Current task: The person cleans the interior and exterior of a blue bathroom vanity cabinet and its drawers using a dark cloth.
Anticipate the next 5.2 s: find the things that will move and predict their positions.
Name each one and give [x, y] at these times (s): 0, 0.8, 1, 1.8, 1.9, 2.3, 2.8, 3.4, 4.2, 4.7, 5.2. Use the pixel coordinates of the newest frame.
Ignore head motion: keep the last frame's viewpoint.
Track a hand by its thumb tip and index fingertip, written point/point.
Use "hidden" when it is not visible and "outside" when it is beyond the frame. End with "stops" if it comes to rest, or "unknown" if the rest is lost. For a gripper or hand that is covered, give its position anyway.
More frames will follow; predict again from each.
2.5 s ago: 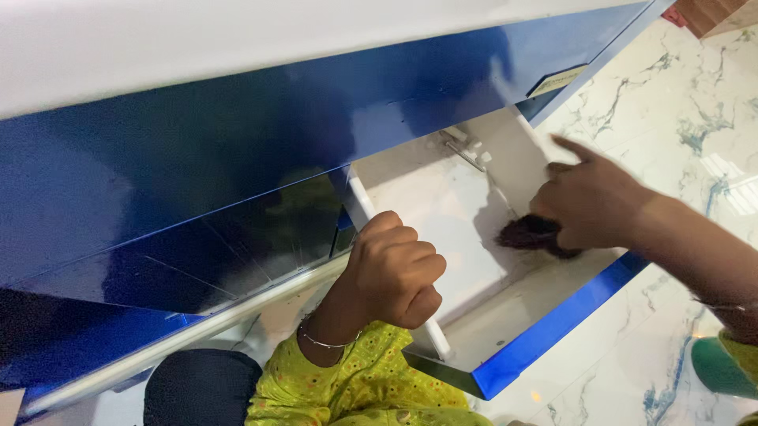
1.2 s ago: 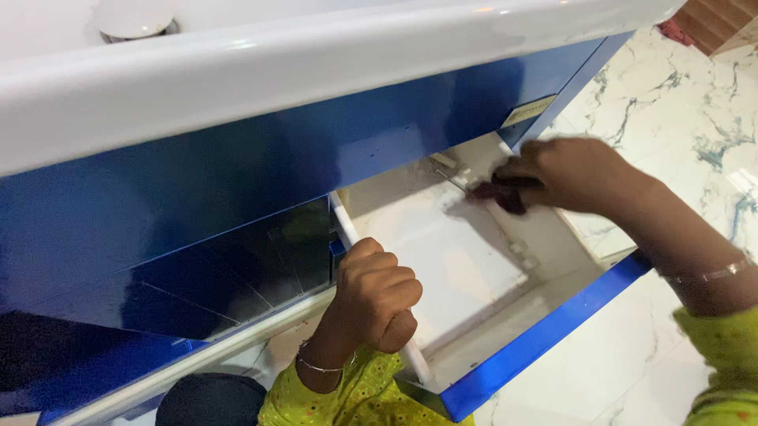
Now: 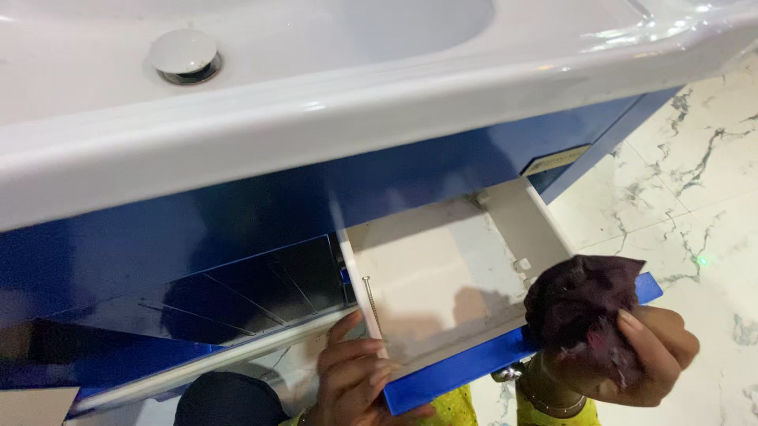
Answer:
dark maroon cloth: [583, 310] [506, 215] [499, 214] [489, 219] [492, 221] [382, 255] [274, 280] [153, 318] [312, 213] [330, 214] [621, 135]
blue-fronted drawer with silver knob: [468, 290] [447, 224] [440, 229] [443, 223] stops
left hand: [436, 416]/[386, 366] [374, 270]/[343, 282] [376, 262]/[355, 274] [376, 245]/[355, 241] [376, 245]/[355, 246] [328, 356]/[245, 334] [238, 403]/[153, 365] [188, 415]/[120, 361] [271, 394]/[190, 330] [333, 315]/[229, 288] [454, 268]/[389, 224]
right hand: [605, 377]/[628, 332] [448, 211]/[489, 214] [448, 214]/[488, 215] [482, 222]/[508, 211] [497, 234]/[509, 210] [376, 267]/[387, 247] [298, 298]/[269, 272] [179, 331]/[162, 307] [330, 236]/[312, 203] [295, 272]/[329, 210] [575, 156]/[635, 128]

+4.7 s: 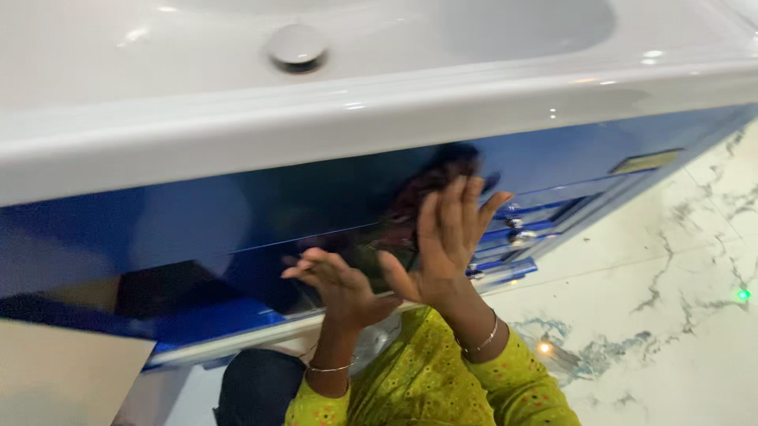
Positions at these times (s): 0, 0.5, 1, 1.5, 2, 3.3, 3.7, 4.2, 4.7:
dark maroon cloth: [429, 195] [715, 138] [748, 122] [740, 127] [599, 168] [164, 232] [251, 215] [285, 189] [353, 184]
left hand: [409, 292]/[327, 256] [531, 256]/[487, 206] [505, 237]/[464, 200] [492, 231]/[452, 198] [512, 253]/[470, 201] [251, 391]/[180, 310] [289, 374]/[265, 268] [350, 235]/[286, 196] [360, 240]/[346, 187]
right hand: [390, 246]/[431, 191] [664, 157]/[732, 132] [689, 139]/[754, 108] [686, 150]/[747, 125] [576, 192]/[610, 160] [169, 291]/[165, 243] [256, 293]/[255, 222] [392, 229]/[415, 201] [402, 220]/[435, 193]

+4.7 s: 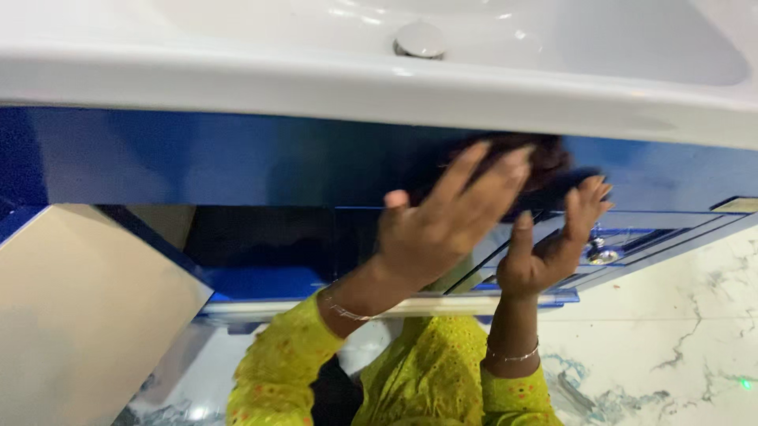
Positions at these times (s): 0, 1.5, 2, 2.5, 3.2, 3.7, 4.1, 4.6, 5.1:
dark maroon cloth: [515, 163] [136, 146] outside [136, 163] [342, 249] [395, 266] [395, 279] [433, 302] [442, 312]
left hand: [502, 216]/[512, 164] [169, 185]/[145, 151] outside [177, 204]/[115, 170] [351, 265]/[343, 249] [399, 282]/[401, 268] [404, 291]/[409, 279] [428, 321]/[433, 303] [433, 311]/[436, 300]
right hand: [524, 211]/[569, 190] [475, 213]/[526, 194] unknown

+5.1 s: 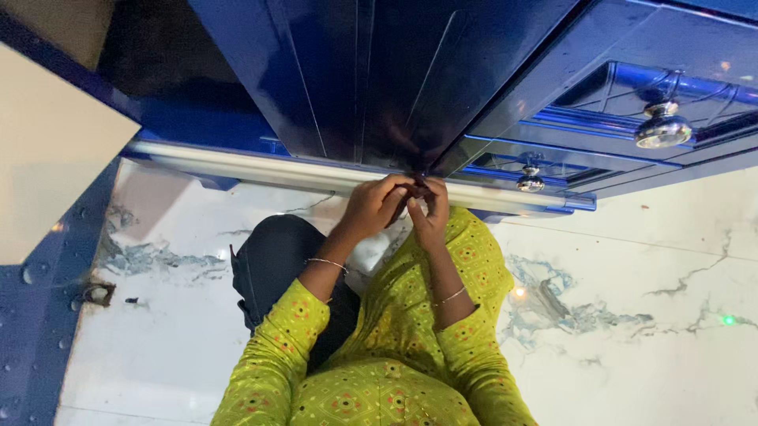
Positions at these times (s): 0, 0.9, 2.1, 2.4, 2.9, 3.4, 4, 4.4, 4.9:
dark maroon cloth: [412, 193] [410, 193] [407, 184] [411, 178] [425, 186] [413, 186] [438, 189] [524, 199] [450, 186]
left hand: [399, 190]/[407, 178] [398, 175]/[398, 168] [391, 175]/[380, 174] [397, 175]/[387, 172] [397, 183]/[389, 171] [385, 192]/[379, 188] [430, 200]/[415, 190] [433, 192]/[425, 187] [433, 186]/[429, 181]
right hand: [411, 200]/[423, 181] [436, 188]/[442, 187] [393, 206]/[394, 203] [392, 199]/[405, 178] [430, 207]/[431, 184] [418, 210]/[412, 181] [427, 205]/[428, 191] [495, 205]/[518, 189] [417, 202]/[431, 185]

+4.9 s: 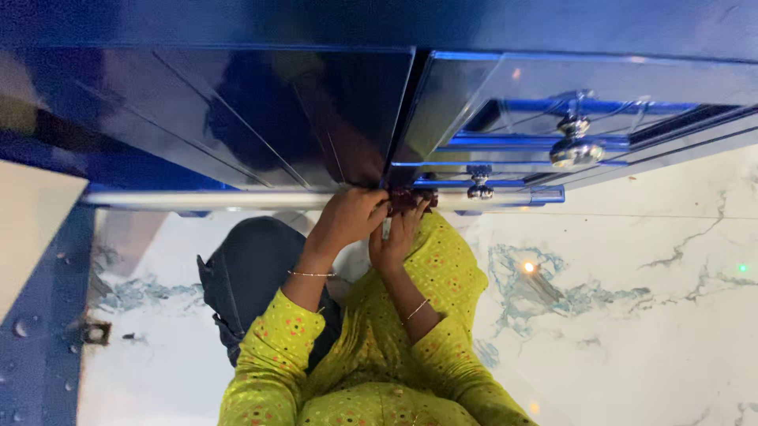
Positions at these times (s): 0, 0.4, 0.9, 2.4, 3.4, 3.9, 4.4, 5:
dark maroon cloth: [412, 200] [409, 211] [422, 206] [450, 215] [522, 211] [535, 209] [539, 206] [559, 203]
left hand: [388, 207]/[385, 202] [391, 220]/[384, 202] [397, 241]/[400, 206] [394, 251]/[400, 221] [476, 267]/[497, 235] [488, 255]/[510, 226] [468, 259]/[490, 229] [507, 229]/[535, 211]
right hand: [381, 220]/[392, 201] [377, 215]/[402, 199] [394, 218]/[416, 205] [456, 207]/[451, 213] [522, 201]/[514, 206] [537, 201]/[526, 203] [559, 199]/[545, 200] [564, 199]/[559, 197]

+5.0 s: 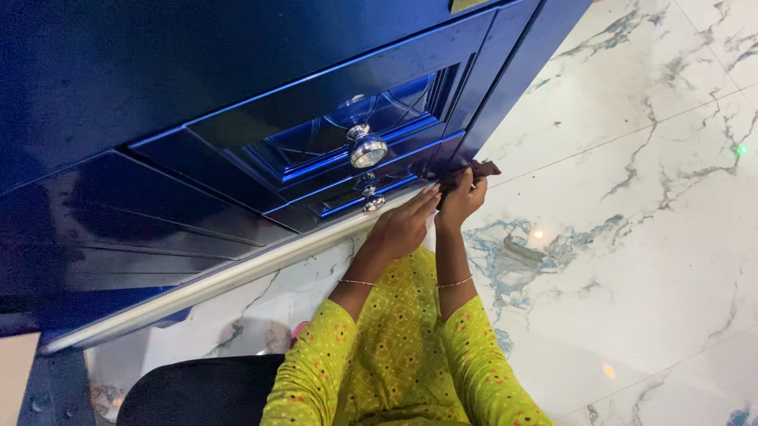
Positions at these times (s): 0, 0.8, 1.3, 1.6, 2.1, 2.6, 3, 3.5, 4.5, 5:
dark maroon cloth: [468, 176] [463, 192] [456, 193] [438, 207] [424, 210] [322, 251] [299, 263] [328, 257] [316, 255] [222, 287]
left hand: [421, 220]/[436, 194] [430, 222]/[444, 197] [434, 215]/[442, 188] [431, 224]/[445, 193] [359, 267]/[354, 239] [304, 270]/[299, 274] [302, 269]/[313, 263] [308, 263]/[307, 265] [305, 252]/[307, 254] [206, 296]/[192, 302]
right hand: [470, 171]/[465, 171] [463, 185]/[460, 185] [442, 185]/[443, 180] [414, 191]/[409, 192] [413, 196]/[406, 196] [300, 255]/[297, 255] [298, 270]/[302, 268] [342, 249]/[345, 247] [324, 243]/[334, 248] [271, 287]/[267, 273]

